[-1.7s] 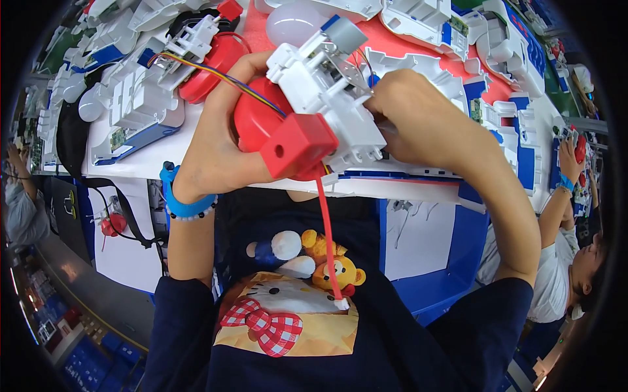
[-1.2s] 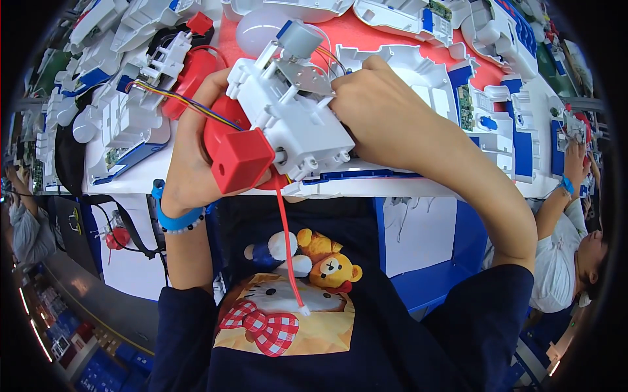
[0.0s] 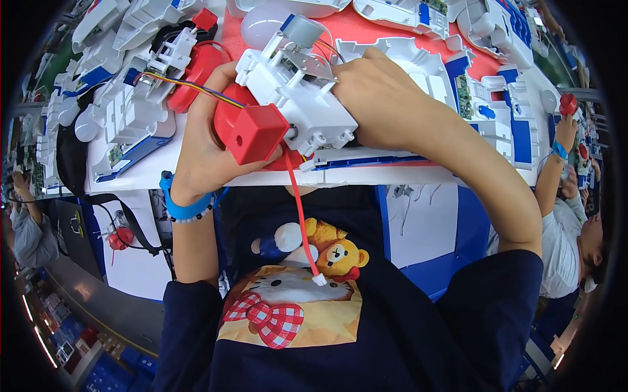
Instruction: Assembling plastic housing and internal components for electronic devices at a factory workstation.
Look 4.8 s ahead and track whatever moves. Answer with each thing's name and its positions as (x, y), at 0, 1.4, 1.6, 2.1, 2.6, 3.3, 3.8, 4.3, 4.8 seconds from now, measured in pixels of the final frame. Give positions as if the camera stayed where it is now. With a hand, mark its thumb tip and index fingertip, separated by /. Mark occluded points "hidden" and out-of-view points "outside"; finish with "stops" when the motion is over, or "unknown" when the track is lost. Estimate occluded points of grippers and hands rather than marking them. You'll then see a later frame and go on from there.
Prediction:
red and white motor assembly: (280, 100) (293, 94) (303, 93) (308, 89) (367, 74) (393, 54) (390, 48) (391, 54) (384, 46)
left hand: (282, 152)/(244, 61) (313, 153)/(275, 54) (327, 152)/(279, 43) (331, 150)/(281, 38) (376, 129)/(354, 5) (410, 67)/(356, 9) (405, 67)/(354, 12) (402, 69)/(362, 18) (398, 66)/(353, 10)
right hand: (356, 111)/(345, 102) (355, 213)/(362, 211) (355, 215)/(357, 216) (364, 218)/(359, 214) (362, 139)/(360, 133) (361, 115)/(362, 114) (360, 121)/(362, 118) (350, 122)/(356, 120) (361, 118)/(362, 113)

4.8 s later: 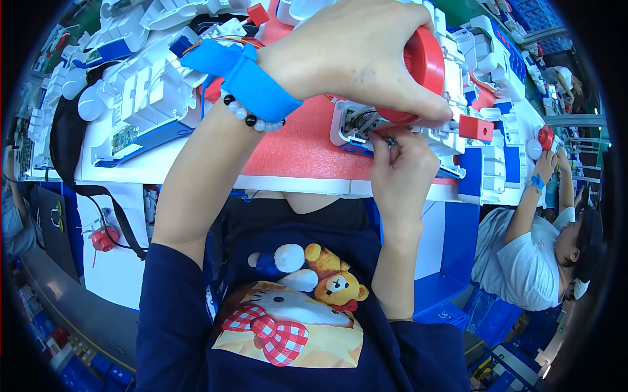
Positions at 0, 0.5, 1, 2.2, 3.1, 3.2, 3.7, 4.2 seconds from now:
red and white motor assembly: (434, 76) (432, 75) (432, 76) (421, 75) (426, 77) (427, 78) (427, 72) (415, 85)
left hand: (447, 94)/(408, 41) (447, 96)/(407, 41) (444, 95)/(406, 43) (446, 94)/(417, 42) (418, 106)/(405, 43) (418, 109)/(407, 46) (427, 108)/(400, 42) (412, 116)/(404, 50)
right hand: (382, 138)/(385, 134) (380, 143)/(382, 138) (380, 141)/(379, 137) (377, 138)/(378, 139) (381, 148)/(381, 140) (382, 148)/(382, 140) (385, 147)/(383, 138) (379, 159)/(379, 147)

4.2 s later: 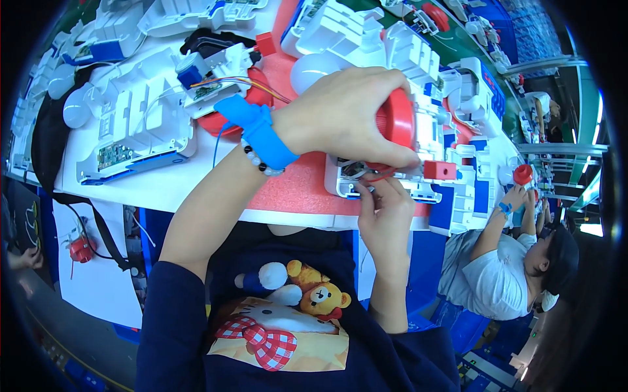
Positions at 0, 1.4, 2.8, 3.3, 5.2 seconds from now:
red and white motor assembly: (407, 125) (404, 163) (345, 116) (429, 116) (524, 172)
white and blue housing shell with circuit board: (385, 169) (385, 169) (371, 146) (403, 150) (509, 172)
translucent white ball: (316, 75) (316, 75) (316, 75) (301, 85) (502, 153)
left hand: (403, 159)/(404, 93) (394, 187)/(398, 116) (268, 195)/(269, 151) (272, 180)/(258, 140) unknown
right hand: (364, 189)/(365, 178) (464, 153)/(460, 117) (352, 199)/(357, 192) (399, 192)/(405, 188) (494, 174)/(499, 178)

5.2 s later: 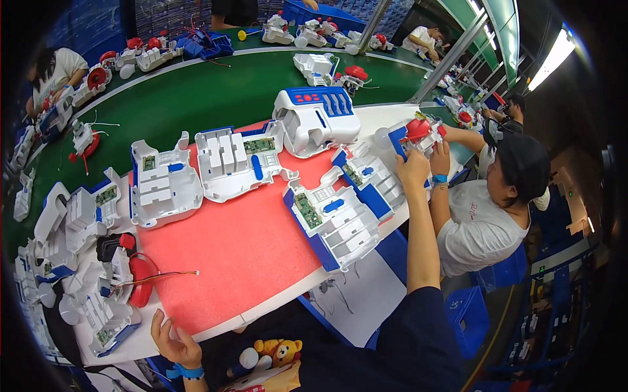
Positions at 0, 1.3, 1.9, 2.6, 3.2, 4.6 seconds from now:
red and white motor assembly: (422, 130) hidden hidden hidden (397, 137) (397, 137)
red and white motor assembly: (84, 140) (84, 140) (128, 116) (164, 94) (504, 78) (336, 265)
right hand: (400, 157)/(407, 156) (286, 72)/(295, 69) (138, 124)/(149, 89) (170, 94)/(185, 73) (536, 178)/(527, 138) (321, 266)/(344, 267)

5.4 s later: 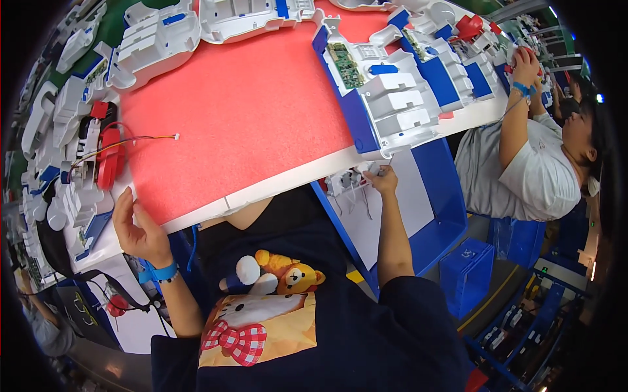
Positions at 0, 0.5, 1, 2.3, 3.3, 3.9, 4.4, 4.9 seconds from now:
red and white motor assembly: (373, 169) (372, 172) (376, 176) (379, 184) (373, 179) (389, 207) (397, 198) (397, 198)
red and white motor assembly: (341, 182) (341, 182) (341, 182) (341, 182) (341, 182) (341, 182) (360, 176) (349, 193)
left hand: (135, 205)/(127, 195) (137, 205)/(130, 194) (136, 206)/(128, 194) (131, 209)/(125, 198) (133, 211)/(125, 200) (169, 219)/(156, 200) (176, 197)/(168, 179) (175, 197)/(167, 181)
right hand: (363, 172)/(381, 166) (360, 171)/(380, 173) (375, 183)/(386, 170) (329, 198)/(343, 168) (366, 174)/(373, 172) (388, 211)/(393, 219) (357, 185)/(357, 160) (341, 209)/(349, 186)

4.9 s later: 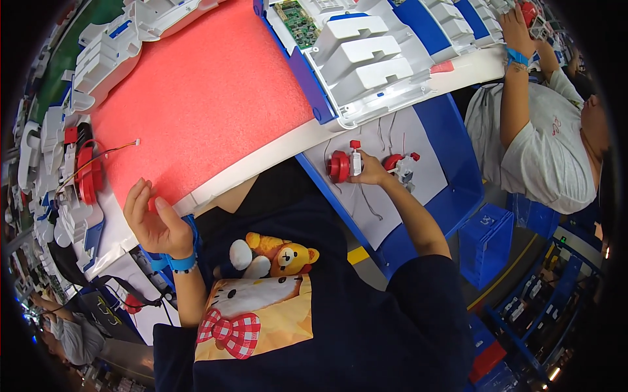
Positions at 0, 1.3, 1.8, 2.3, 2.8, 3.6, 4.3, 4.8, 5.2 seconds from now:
red and white motor assembly: (399, 167) (399, 167) (400, 160) (387, 162) (354, 138) (363, 150) hidden hidden hidden
red and white motor assembly: (344, 165) (342, 160) (339, 147) (342, 150) (339, 148) hidden hidden hidden hidden
left hand: (156, 198)/(143, 185) (323, 175)/(332, 154) (325, 158)/(327, 145) (319, 162)/(326, 142) (316, 164)/(323, 146) (337, 177)/(343, 169) (208, 222)/(186, 211) (229, 207)/(220, 192) (226, 181)/(209, 166)
right hand: (345, 180)/(353, 154) (381, 165)/(384, 159) (391, 182)/(408, 160) (377, 167)/(394, 155) (353, 138)/(356, 130) (364, 129)/(369, 129) unknown

